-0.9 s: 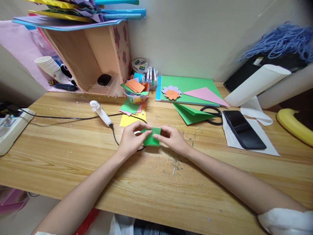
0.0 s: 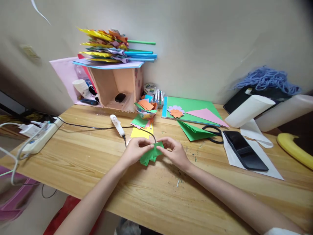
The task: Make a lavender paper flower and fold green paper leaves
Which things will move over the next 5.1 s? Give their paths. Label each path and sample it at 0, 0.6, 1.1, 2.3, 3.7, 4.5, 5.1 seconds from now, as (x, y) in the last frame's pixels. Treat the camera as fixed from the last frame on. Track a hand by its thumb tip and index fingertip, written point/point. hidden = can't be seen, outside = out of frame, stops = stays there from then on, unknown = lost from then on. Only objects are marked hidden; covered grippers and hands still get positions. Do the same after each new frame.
small folded green paper leaf: (151, 153) (99, 147) (96, 147) (100, 149) (95, 148) (103, 151) (158, 143)
white hot glue gun: (117, 125) (116, 126) (118, 132) (118, 136) (117, 137) (116, 126) (118, 125)
left hand: (155, 146)/(155, 146) (98, 138)/(98, 139) (94, 140)/(95, 142) (97, 142)/(98, 143) (92, 142)/(93, 144) (100, 142)/(102, 144) (159, 134)/(155, 136)
right hand: (158, 148)/(157, 143) (114, 134)/(116, 131) (115, 142)/(116, 142) (117, 146)/(118, 148) (116, 147)/(120, 148) (116, 132)/(116, 131) (166, 140)/(165, 140)

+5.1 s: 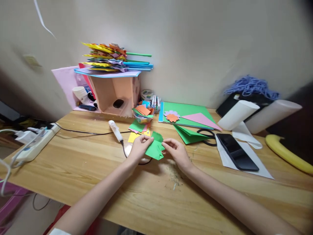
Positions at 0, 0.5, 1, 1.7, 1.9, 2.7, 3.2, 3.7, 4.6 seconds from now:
small folded green paper leaf: (156, 147) (162, 143) (159, 143) (156, 143) (158, 142) (161, 146) (160, 147) (160, 148) (161, 149)
left hand: (156, 138)/(152, 141) (162, 148)/(161, 147) (159, 146)/(159, 144) (157, 143)/(157, 145) (156, 143)/(157, 145) (161, 146)/(162, 149) (162, 148)/(162, 150) (162, 149)/(162, 150) (162, 150)/(163, 150)
right hand: (163, 144)/(162, 144) (169, 140)/(169, 139) (170, 144)/(164, 140) (167, 149)/(160, 145) (168, 142)/(165, 136) (164, 144)/(167, 149) (163, 144)/(167, 149) (162, 148)/(166, 151) (163, 148)/(162, 150)

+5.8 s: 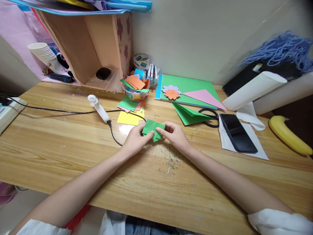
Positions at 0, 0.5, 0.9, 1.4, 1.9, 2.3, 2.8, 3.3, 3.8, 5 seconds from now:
small folded green paper leaf: (154, 129) (154, 135) (153, 130) (155, 125) (157, 122) (157, 122) (157, 121) (158, 121) (158, 121) (151, 107)
left hand: (153, 132)/(154, 132) (154, 137)/(156, 137) (153, 132)/(154, 131) (150, 124)/(146, 131) (152, 126)/(146, 120) (146, 119)/(147, 121) (132, 110)/(136, 111) (143, 118)/(144, 119) (144, 118)/(146, 121) (151, 128)/(151, 129)
right hand: (156, 129)/(159, 132) (158, 127)/(161, 136) (159, 128)/(158, 132) (161, 125)/(162, 131) (163, 123)/(163, 128) (163, 122)/(164, 129) (164, 122)/(165, 128) (165, 121)/(165, 128) (164, 122)/(164, 128) (202, 113)/(198, 110)

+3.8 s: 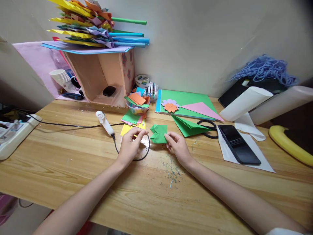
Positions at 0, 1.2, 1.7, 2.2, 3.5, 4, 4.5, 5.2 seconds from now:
small folded green paper leaf: (158, 134) (152, 120) stops
creased green paper sheet: (190, 125) (190, 125) (193, 120) (204, 99) (158, 149) (160, 147) (164, 143) (162, 141)
left hand: (145, 131)/(148, 134) (153, 140)/(152, 141) (153, 140)/(151, 143) (156, 140)/(158, 137) (154, 141)/(150, 136) (157, 147)/(154, 139) (149, 133)/(162, 137) (158, 144)/(157, 139)
right hand: (165, 135)/(165, 140) (199, 126)/(195, 123) (209, 115)/(204, 114) (224, 109)/(220, 110) (171, 157)/(163, 152) (171, 156)/(165, 151) (174, 145)/(174, 149) (179, 139)/(179, 140)

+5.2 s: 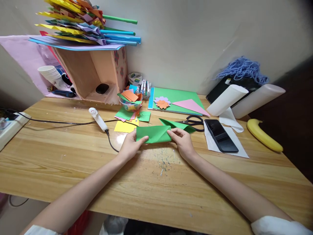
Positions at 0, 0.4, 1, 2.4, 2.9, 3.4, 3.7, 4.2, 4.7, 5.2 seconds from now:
creased green paper sheet: (154, 134) (154, 134) (154, 135) (144, 150) (145, 152) (146, 151) (149, 153) stops
left hand: (149, 137)/(148, 133) (148, 135)/(148, 132) (148, 134)/(147, 135) (148, 139)/(143, 147) (148, 140)/(145, 147) (148, 140)/(143, 148) (149, 143)/(147, 149) stops
right hand: (168, 132)/(169, 133) (168, 132)/(171, 131) (168, 133)/(169, 131) (154, 141)/(155, 143) (154, 141)/(155, 143) (154, 140)/(155, 142) (155, 138)/(156, 139) stops

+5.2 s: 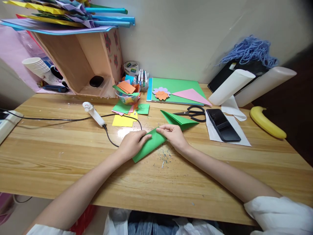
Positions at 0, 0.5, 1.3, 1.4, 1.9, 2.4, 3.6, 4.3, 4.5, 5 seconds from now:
creased green paper sheet: (150, 145) (150, 146) (150, 135) (150, 135) (151, 135) (153, 139) (151, 128) (148, 126) (154, 129) (160, 120)
left hand: (151, 136)/(146, 143) (150, 136)/(146, 143) (145, 127)/(144, 135) (145, 127)/(144, 135) (146, 127)/(143, 135) (150, 131)/(145, 140) (146, 130)/(147, 132) (145, 127)/(146, 130) (148, 130)/(149, 134) (156, 134)/(153, 141)
right hand: (156, 129)/(156, 131) (156, 129)/(156, 131) (151, 134)/(152, 136) (151, 135)/(151, 134) (157, 125)/(159, 132) (163, 119)/(159, 128) (152, 134)/(154, 141) (151, 140)/(147, 144) (151, 140)/(152, 146) (157, 128)/(158, 145)

